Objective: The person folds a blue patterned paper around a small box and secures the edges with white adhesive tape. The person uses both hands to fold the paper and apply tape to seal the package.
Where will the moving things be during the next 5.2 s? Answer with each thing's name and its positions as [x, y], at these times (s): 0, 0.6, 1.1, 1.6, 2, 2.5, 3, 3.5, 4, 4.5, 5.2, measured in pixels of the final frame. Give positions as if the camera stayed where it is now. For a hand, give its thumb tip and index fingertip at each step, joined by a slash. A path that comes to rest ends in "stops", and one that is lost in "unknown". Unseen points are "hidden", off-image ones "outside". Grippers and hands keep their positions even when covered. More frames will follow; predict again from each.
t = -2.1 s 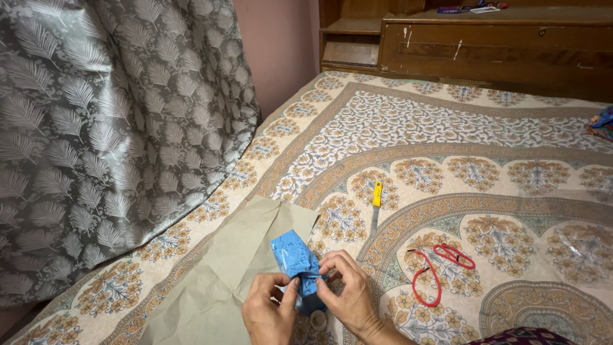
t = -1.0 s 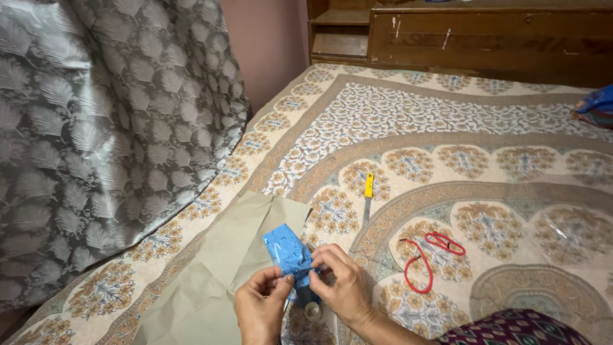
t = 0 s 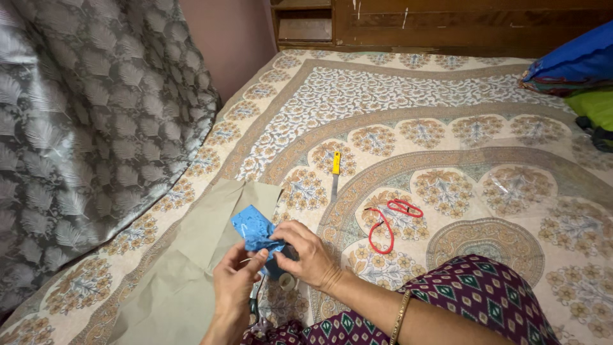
box wrapped in blue patterned paper: [258, 237] [257, 239] [254, 239] [252, 240] [253, 240] [253, 240] [255, 239] [253, 235] [260, 233] [263, 232] [271, 233]
left hand: [264, 254]/[257, 244] [258, 260]/[259, 261] [254, 261]/[255, 271] [257, 262]/[256, 272] [251, 252]/[252, 263] [252, 255]/[254, 264] [250, 260]/[252, 257] [240, 247]/[250, 239] [233, 224]/[255, 193] [245, 244]/[245, 210] [264, 233]/[263, 224]
right hand: [277, 254]/[275, 240] [276, 258]/[275, 242] [276, 258]/[274, 245] [278, 260]/[259, 245] [278, 261]/[258, 247] [274, 260]/[258, 248] [265, 268]/[262, 245] [266, 264]/[263, 245] [275, 256]/[276, 241] [290, 232]/[283, 228] [286, 229]/[275, 220]

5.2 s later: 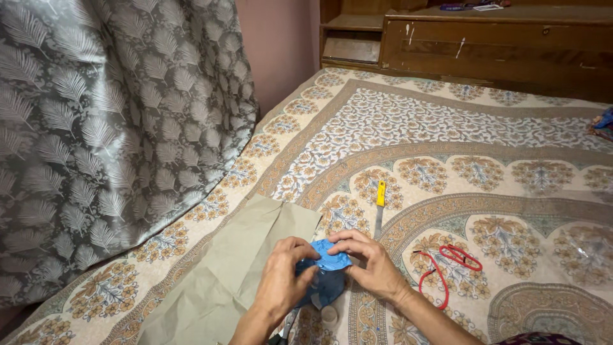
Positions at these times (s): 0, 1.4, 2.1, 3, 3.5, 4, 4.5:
left hand: [315, 270]/[316, 259] [321, 272]/[321, 263] [329, 271]/[325, 260] [328, 268]/[326, 257] [324, 274]/[327, 262] [331, 275]/[325, 261] [326, 272]/[322, 260]
right hand: [339, 268]/[328, 256] [344, 265]/[334, 250] [338, 270]/[331, 252] [348, 263]/[331, 252] [345, 257]/[331, 252] stops

